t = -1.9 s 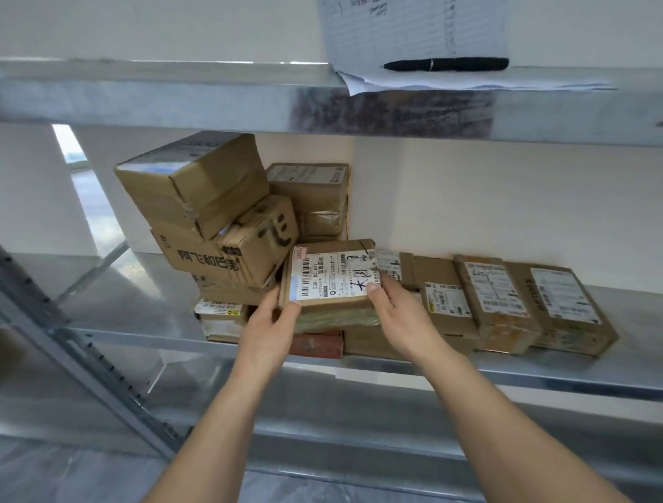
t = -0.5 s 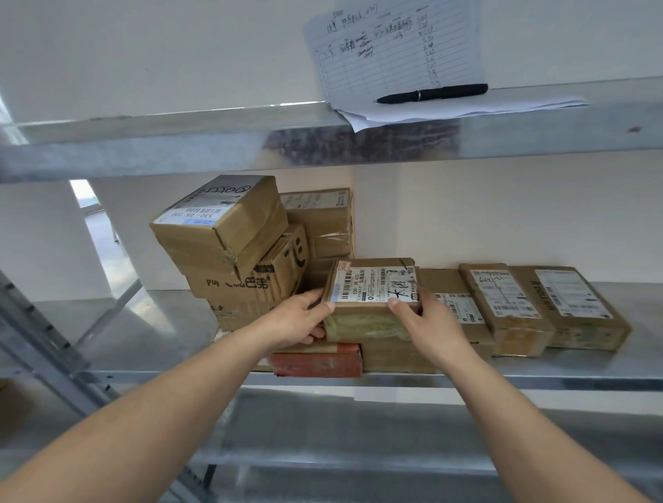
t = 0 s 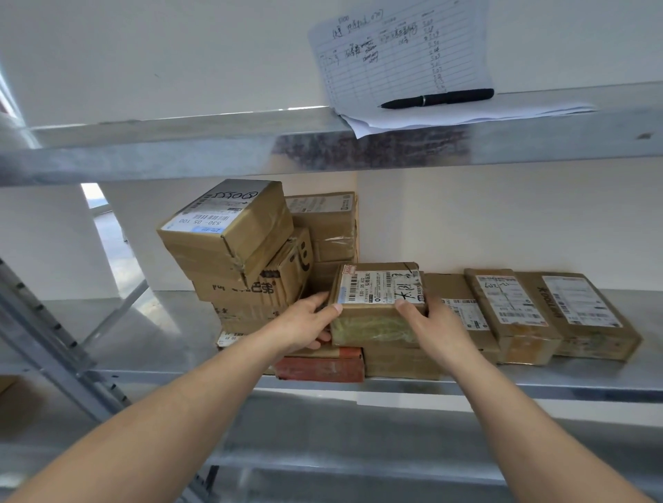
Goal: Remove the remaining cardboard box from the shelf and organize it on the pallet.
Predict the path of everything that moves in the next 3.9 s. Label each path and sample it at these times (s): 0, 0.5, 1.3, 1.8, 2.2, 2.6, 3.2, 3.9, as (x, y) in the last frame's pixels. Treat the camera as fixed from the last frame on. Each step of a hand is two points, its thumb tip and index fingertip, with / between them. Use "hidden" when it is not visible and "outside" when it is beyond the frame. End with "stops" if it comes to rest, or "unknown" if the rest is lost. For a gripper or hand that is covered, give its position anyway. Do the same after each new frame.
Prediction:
cardboard box marked 0555: (228, 228) (228, 228) (217, 224) (229, 224) (335, 268) (545, 297) outside hidden
left hand: (341, 303)/(336, 287) (344, 325)/(334, 306) (203, 250)/(208, 245) (184, 215)/(196, 215) (293, 278)/(283, 240) (485, 314)/(460, 256) outside unknown
right hand: (397, 297)/(410, 295) (387, 290)/(420, 259) (271, 178)/(289, 173) (269, 189)/(283, 198) (377, 258)/(369, 244) (574, 319)/(570, 278) outside unknown

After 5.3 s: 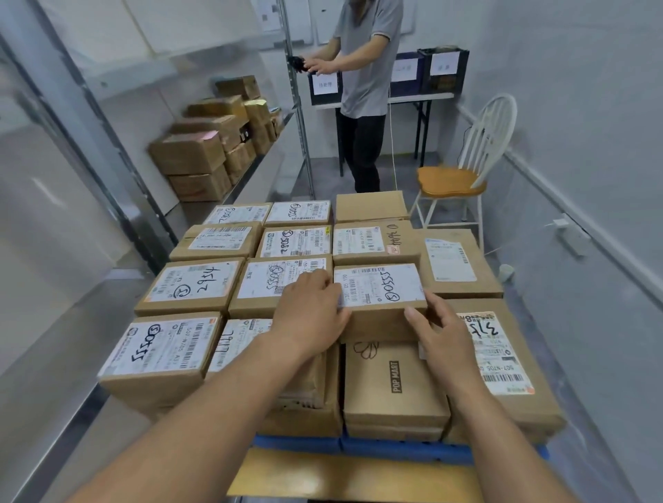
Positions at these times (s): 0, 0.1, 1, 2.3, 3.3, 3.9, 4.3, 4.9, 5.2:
left hand: (352, 299)/(340, 286) (351, 297)/(341, 283) outside/(34, 492) unknown
right hand: (407, 308)/(417, 285) (406, 305)/(420, 282) (123, 497)/(106, 420) unknown

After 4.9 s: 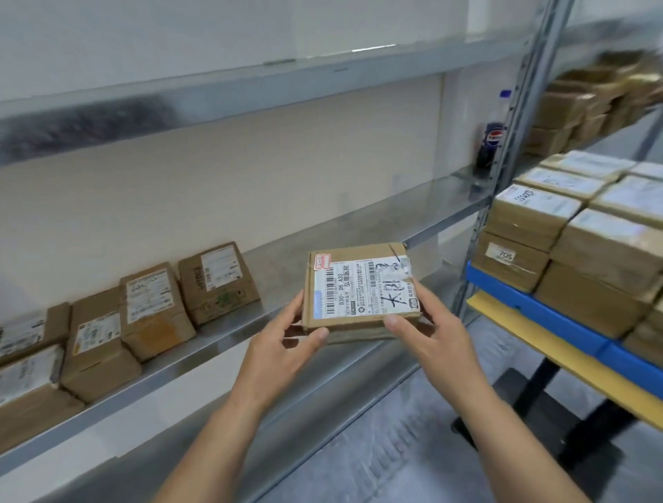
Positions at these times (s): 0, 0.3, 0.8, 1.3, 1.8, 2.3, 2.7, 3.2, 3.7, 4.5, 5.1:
cardboard box with yellow-green tape: (360, 291) (486, 284) outside outside outside outside outside stops
left hand: (328, 332)/(313, 283) (453, 322)/(433, 271) (651, 306)/(652, 253) outside outside outside outside (530, 324)/(502, 305) (354, 330)/(323, 304) outside outside
right hand: (385, 319)/(394, 280) (510, 317)/(527, 275) outside outside outside outside outside (547, 341)/(563, 307) (375, 316)/(383, 285) outside/(30, 390) outside

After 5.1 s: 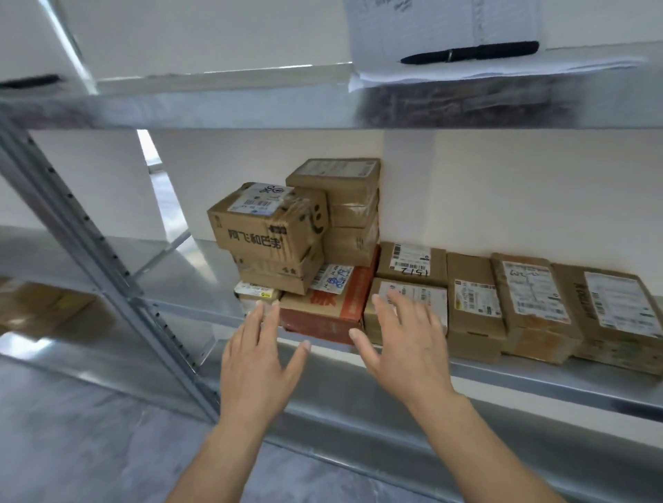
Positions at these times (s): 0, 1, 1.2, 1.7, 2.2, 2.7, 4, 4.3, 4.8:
taped cardboard box with black printing: (269, 223) (248, 224) (263, 243) (430, 341) outside hidden hidden hidden hidden
left hand: (310, 335)/(274, 293) (206, 218)/(222, 207) (217, 257)/(227, 229) (362, 369)/(366, 315) outside unknown
right hand: (356, 331)/(380, 320) (285, 231)/(288, 237) (300, 267)/(303, 242) (466, 413)/(488, 362) outside unknown

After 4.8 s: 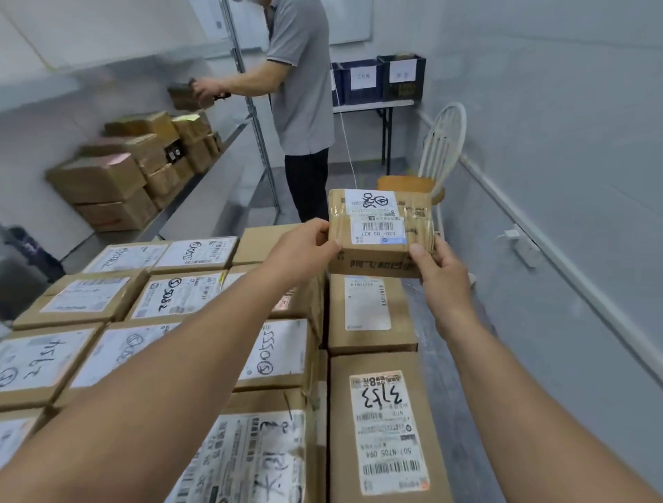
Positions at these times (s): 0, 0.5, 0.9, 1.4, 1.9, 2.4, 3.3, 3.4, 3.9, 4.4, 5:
taped cardboard box with black printing: (380, 230) (361, 263) (362, 263) (360, 255) (360, 255) hidden hidden hidden hidden hidden hidden
left hand: (339, 238)/(339, 226) (332, 259)/(323, 253) (332, 260)/(327, 244) (300, 270)/(291, 243) (25, 444)/outside unknown
right hand: (412, 244)/(412, 228) (391, 263)/(388, 264) (392, 262)/(394, 265) (327, 282)/(326, 266) (70, 417)/(84, 340) unknown

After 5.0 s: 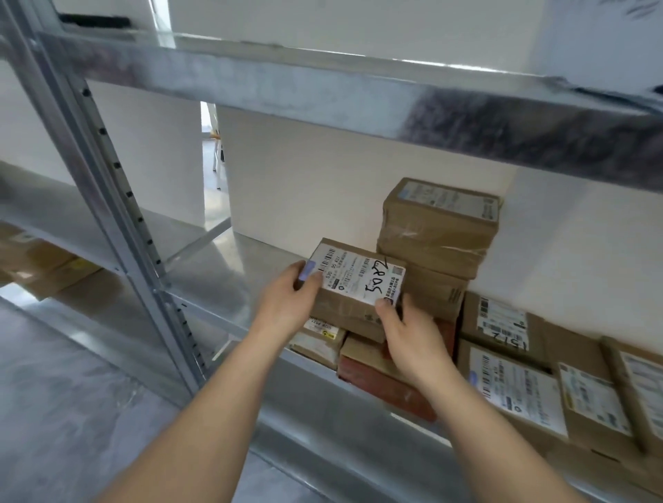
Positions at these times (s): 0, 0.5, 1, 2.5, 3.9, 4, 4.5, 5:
small cardboard box marked 5082: (352, 285) (402, 354) outside hidden hidden hidden hidden hidden
left hand: (317, 270)/(309, 257) (375, 398)/(353, 328) outside unknown
right hand: (379, 295)/(383, 288) (436, 396)/(449, 327) outside unknown

